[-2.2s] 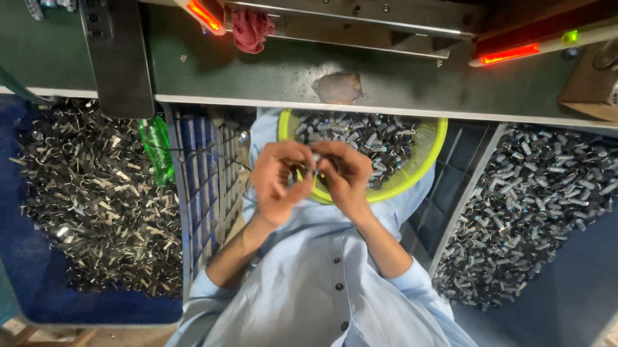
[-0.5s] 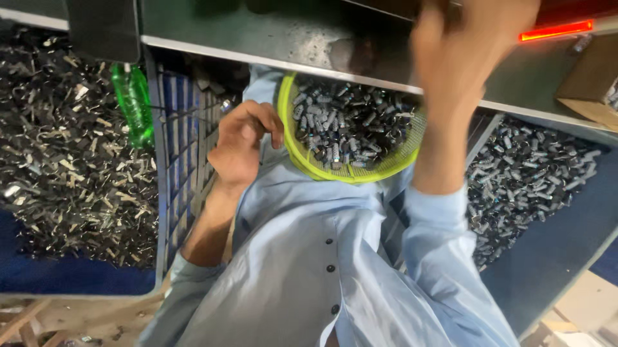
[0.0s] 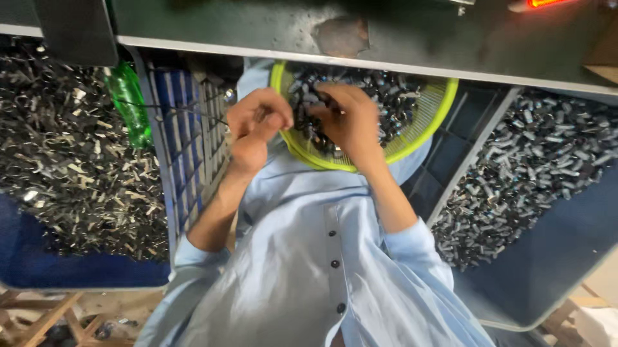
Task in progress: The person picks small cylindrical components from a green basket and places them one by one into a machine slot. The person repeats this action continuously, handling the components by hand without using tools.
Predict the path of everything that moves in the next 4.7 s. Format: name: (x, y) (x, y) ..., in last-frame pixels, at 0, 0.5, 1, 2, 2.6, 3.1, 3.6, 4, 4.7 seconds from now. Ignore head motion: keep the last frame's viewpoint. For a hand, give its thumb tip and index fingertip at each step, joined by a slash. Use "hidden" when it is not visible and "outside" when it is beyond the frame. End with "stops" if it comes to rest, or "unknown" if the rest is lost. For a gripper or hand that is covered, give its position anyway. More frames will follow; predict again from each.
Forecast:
small grey cylindrical component: hidden (332, 126) (340, 122) hidden hidden outside outside hidden hidden
small grey cylindrical component: hidden hidden hidden hidden hidden (362, 102) (395, 97) (388, 93) outside
thin metal strip: hidden hidden hidden hidden hidden (341, 111) (328, 89) hidden hidden
left hand: (280, 117)/(288, 115) (318, 137)/(313, 119) (320, 133)/(324, 122) (315, 131)/(314, 118) (341, 74)/(340, 60) (345, 116)/(345, 104) (319, 99)/(318, 94) (307, 108)/(319, 124) (319, 117)/(321, 127)
right hand: (320, 116)/(322, 94) (334, 124)/(334, 113) (333, 128)/(352, 119) unknown

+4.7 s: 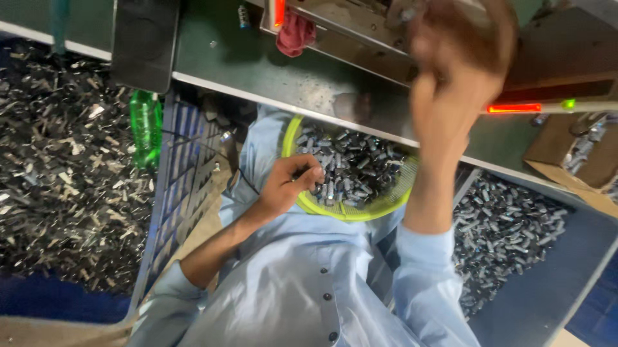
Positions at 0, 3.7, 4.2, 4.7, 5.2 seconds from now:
left hand: (321, 170)/(320, 179) (329, 88)/(325, 88) (326, 87)/(323, 86) (328, 90)/(324, 90) (300, 165)/(298, 157)

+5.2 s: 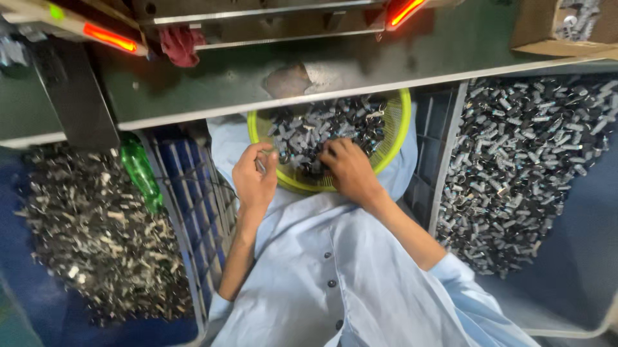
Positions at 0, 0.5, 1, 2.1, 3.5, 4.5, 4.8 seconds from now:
small grey cylindrical component: hidden (315, 133) (325, 142) outside hidden hidden hidden
left hand: (276, 153)/(271, 147) (320, 140)/(310, 124) (314, 151)/(308, 142) (303, 153)/(306, 161) (281, 150)/(277, 142) (300, 161)/(303, 149) (299, 166)/(299, 155)
right hand: (333, 172)/(322, 157) (320, 132)/(321, 128) (332, 145)/(344, 133) outside (311, 122)/(328, 111) (334, 58)/(323, 55) (325, 152)/(322, 144)

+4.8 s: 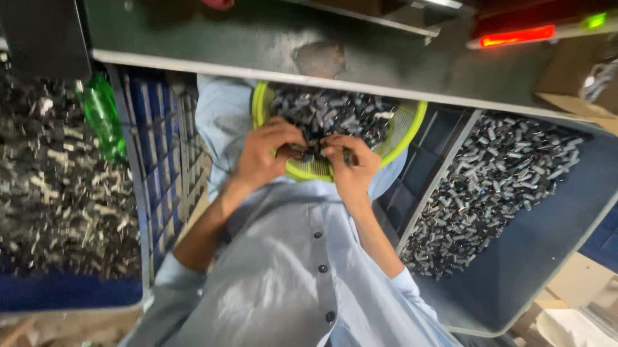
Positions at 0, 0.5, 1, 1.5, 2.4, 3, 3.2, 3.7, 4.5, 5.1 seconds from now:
small grey cylindrical component: (314, 150) (328, 144) (323, 128) (344, 106) outside outside hidden hidden hidden hidden
small grey cylindrical component: hidden hidden hidden hidden hidden hidden (300, 114) (325, 127) outside outside
left hand: (296, 151)/(301, 140) (320, 149)/(319, 139) (304, 139)/(308, 128) (297, 129)/(295, 123) (295, 115)/(299, 123) (285, 131)/(285, 129) (303, 130)/(293, 112) (304, 146)/(309, 141) (306, 152)/(302, 135) (325, 137)/(333, 126)
right hand: (327, 143)/(329, 135) (345, 142)/(347, 140) (328, 132)/(336, 127) (344, 110)/(359, 101) outside (299, 126)/(295, 112) (320, 128)/(323, 124) (328, 125)/(335, 115) outside outside

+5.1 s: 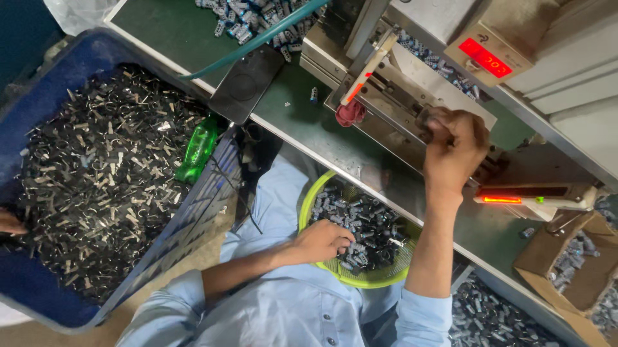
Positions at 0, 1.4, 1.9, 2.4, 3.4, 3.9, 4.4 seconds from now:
small grey cylindrical component: (432, 120) (431, 193) hidden hidden hidden hidden hidden
small grey cylindrical component: hidden hidden hidden hidden (363, 241) (369, 248) (384, 240)
left hand: (345, 245)/(354, 239) (195, 157)/(212, 152) (303, 221)/(303, 220) (344, 205)/(348, 203) (357, 239)/(357, 230) (356, 243)/(362, 235) (332, 236)/(331, 229)
right hand: (439, 120)/(446, 121) (433, 181)/(450, 197) unknown

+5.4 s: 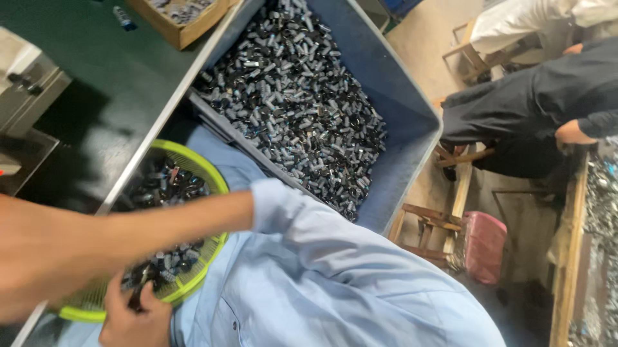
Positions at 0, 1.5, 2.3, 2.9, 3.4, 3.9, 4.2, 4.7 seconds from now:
small grey cylindrical component: hidden hidden hidden hidden hidden (146, 249) (126, 256) (141, 219)
thin metal strip: hidden hidden hidden hidden hidden (87, 299) (84, 305) outside
left hand: (149, 285)/(121, 274) (125, 292)/(105, 292) outside (123, 284)/(121, 280) (125, 249)/(122, 249) (104, 290)/(100, 285) (112, 272)/(98, 278) outside
right hand: (20, 281)/outside (148, 281)/(123, 291) (125, 244)/(114, 225) unknown

